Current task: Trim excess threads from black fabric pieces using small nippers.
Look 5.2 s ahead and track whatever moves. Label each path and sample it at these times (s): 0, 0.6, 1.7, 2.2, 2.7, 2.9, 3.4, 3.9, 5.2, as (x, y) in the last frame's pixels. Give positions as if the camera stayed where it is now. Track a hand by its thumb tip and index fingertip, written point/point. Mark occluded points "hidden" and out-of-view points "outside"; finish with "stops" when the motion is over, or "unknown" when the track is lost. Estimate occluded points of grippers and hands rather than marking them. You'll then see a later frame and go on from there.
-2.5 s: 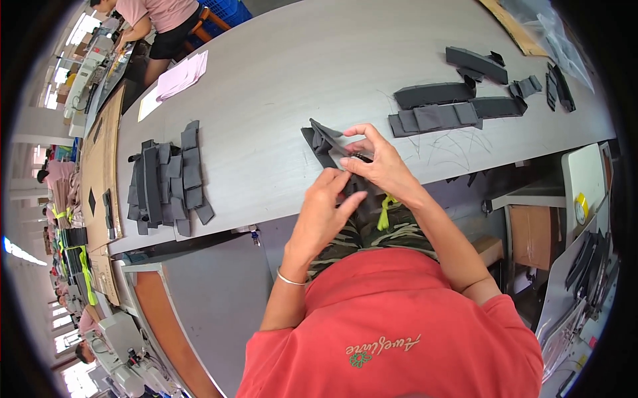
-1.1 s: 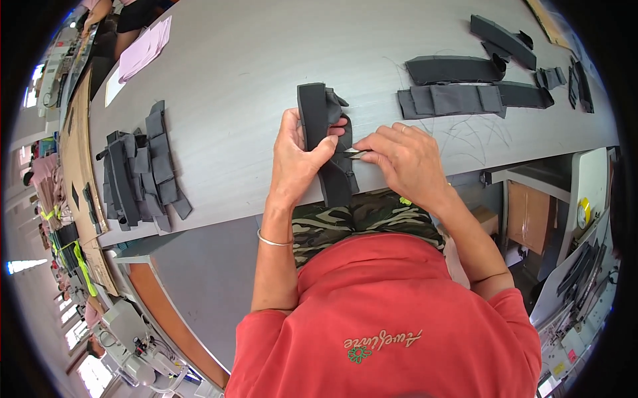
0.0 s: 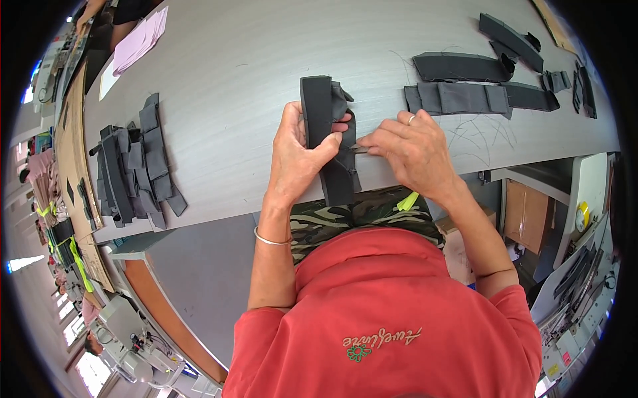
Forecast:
black fabric strip: hidden hidden hidden (324, 136) (326, 135) (324, 136) (312, 145) (270, 179) (291, 184)
small thread nippers with a neon yellow strap: (363, 149) (361, 148) (345, 148) (345, 149) (366, 141) (375, 137) (411, 211) (393, 135) (374, 188)
right hand: (375, 148)/(371, 143) (373, 145)/(370, 140) (357, 148)/(356, 144) (356, 149)/(355, 144) (351, 147)/(350, 142) (360, 148)/(363, 135) (377, 221)/(381, 225) (367, 139)/(363, 147) (365, 190)/(362, 188)

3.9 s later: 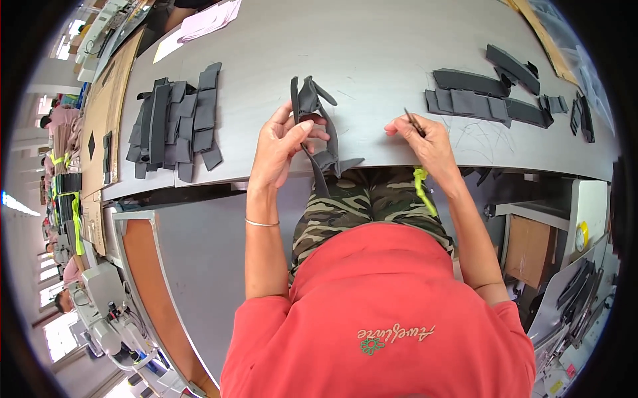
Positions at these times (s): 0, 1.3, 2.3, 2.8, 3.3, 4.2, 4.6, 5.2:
black fabric strip: (317, 129) (333, 137) (133, 108) (140, 129) stops
black fabric strip: (469, 104) (469, 104) (469, 104) (469, 104) (474, 121) (413, 120) (373, 144) (356, 147)
small thread nippers with a neon yellow strap: (415, 123) (396, 169) (404, 129) (398, 129) (487, 112) (460, 124) (450, 122) (411, 119)
left hand: (310, 120)/(310, 102) (335, 133)/(326, 102) (145, 103)/(127, 96) (213, 91)/(199, 74) (429, 182)/(445, 145) (421, 140)/(429, 102) (365, 111)/(385, 114) (333, 108)/(378, 126)
right hand: (395, 122)/(390, 133) (388, 170)/(385, 169) (405, 126)/(399, 119) (407, 128)/(398, 119) (482, 116)/(482, 102) (456, 122)/(454, 112) (435, 121)/(433, 103) (400, 129)/(406, 99)

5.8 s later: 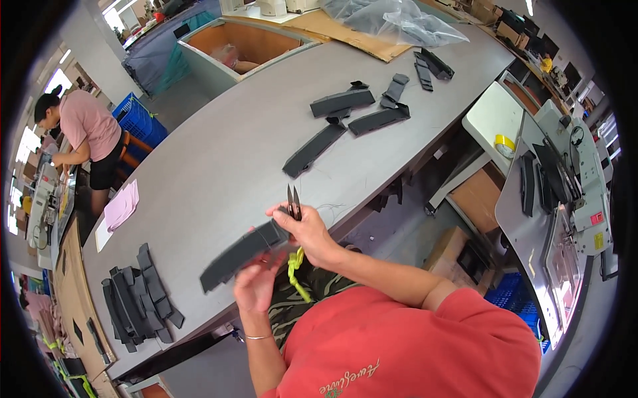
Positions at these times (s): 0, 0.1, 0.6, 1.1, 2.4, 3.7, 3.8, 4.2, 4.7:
black fabric strip: (244, 254) (250, 260) (232, 244) (217, 245) (239, 239) (250, 243) stops
small thread nippers with a neon yellow strap: (294, 204) (291, 220) (293, 223) (271, 221) (254, 251) (268, 205) (269, 203) (266, 212) (269, 206)
left hand: (248, 270)/(247, 232) (263, 270)/(253, 231) (262, 252)/(241, 221) (237, 258)/(228, 230) (265, 260)/(262, 249) (273, 270)/(267, 253) (274, 271)/(267, 255) (271, 275)/(263, 255) (270, 281)/(262, 249)
right hand: (271, 217)/(266, 219) (270, 228)/(266, 228) (271, 234)/(266, 230) (266, 229)/(259, 213) (260, 245)/(254, 242) (266, 209)/(262, 201) (267, 207)/(263, 199) (267, 213)/(261, 207) (268, 206)/(265, 200)

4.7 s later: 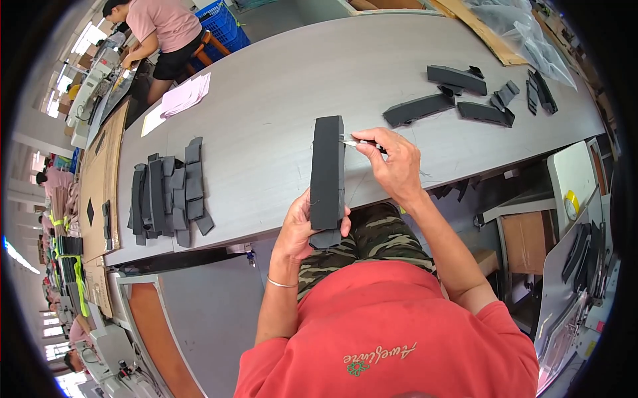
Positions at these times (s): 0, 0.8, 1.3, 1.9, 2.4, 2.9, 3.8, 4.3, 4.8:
black fabric strip: (327, 177) (327, 175) (326, 175) (328, 179) (330, 179) (337, 187) (335, 193) (346, 199) (306, 188)
small thread nippers with a neon yellow strap: (363, 144) (367, 144) (365, 149) (367, 148) (355, 149) (343, 148) (369, 153) (383, 135) (350, 178)
left hand: (335, 222)/(337, 185) (336, 219)/(337, 195) (335, 220)/(334, 198) (333, 223)/(333, 199) (338, 222)/(338, 195) (343, 224)/(344, 204) (334, 203)/(336, 189) (345, 228)/(337, 202) (302, 190)/(301, 180)
right hand: (362, 145)/(361, 137) (368, 146)/(366, 138) (364, 152)/(360, 144) (361, 150)/(361, 143) (356, 150)/(353, 144) (347, 147)/(345, 142) (353, 161)/(350, 166) (365, 148)/(358, 149) (347, 185)/(343, 172)

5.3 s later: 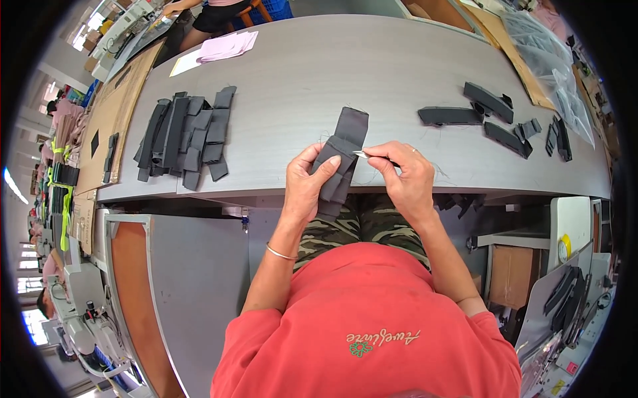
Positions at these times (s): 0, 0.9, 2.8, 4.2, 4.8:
black fabric strip: (340, 157) (354, 169) (336, 127) (306, 138) (332, 145)
small thread nippers with a neon yellow strap: (372, 156) (381, 152) (375, 160) (376, 152) (358, 154)
left hand: (337, 157)/(337, 149) (358, 180)/(352, 172) (321, 173)/(320, 169) (311, 158)/(299, 148) (332, 170)/(327, 156)
right hand: (372, 159)/(370, 152) (365, 156)/(366, 163) (367, 165)/(368, 153) (368, 154)/(369, 144) (355, 159)/(354, 149)

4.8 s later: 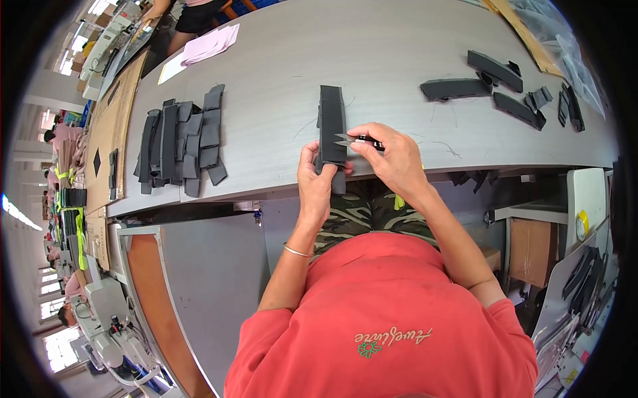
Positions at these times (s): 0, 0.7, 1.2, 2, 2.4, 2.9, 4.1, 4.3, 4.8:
black fabric strip: (332, 131) (349, 135) (353, 136) (343, 126) (326, 125) (327, 128) (338, 135) (376, 155) (374, 211)
small thread nippers with a neon yellow strap: (359, 140) (367, 151) (372, 145) (386, 148) (397, 145) (391, 155) (382, 166) (401, 149) (403, 133)
left hand: (335, 158)/(328, 144) (337, 160)/(347, 152) (341, 162)/(349, 147) (352, 152)/(343, 142) (348, 143)/(334, 137) (342, 144)/(329, 140) (341, 144)/(339, 147) (334, 140)/(328, 143) (357, 149)/(366, 145)
right hand: (356, 146)/(355, 134) (361, 156)/(358, 148) (368, 154)/(364, 140) (366, 149)/(366, 144) (382, 149)/(383, 136) (385, 160)/(386, 153) (378, 164)/(367, 154) (385, 148)/(382, 140) (389, 136)/(386, 119)

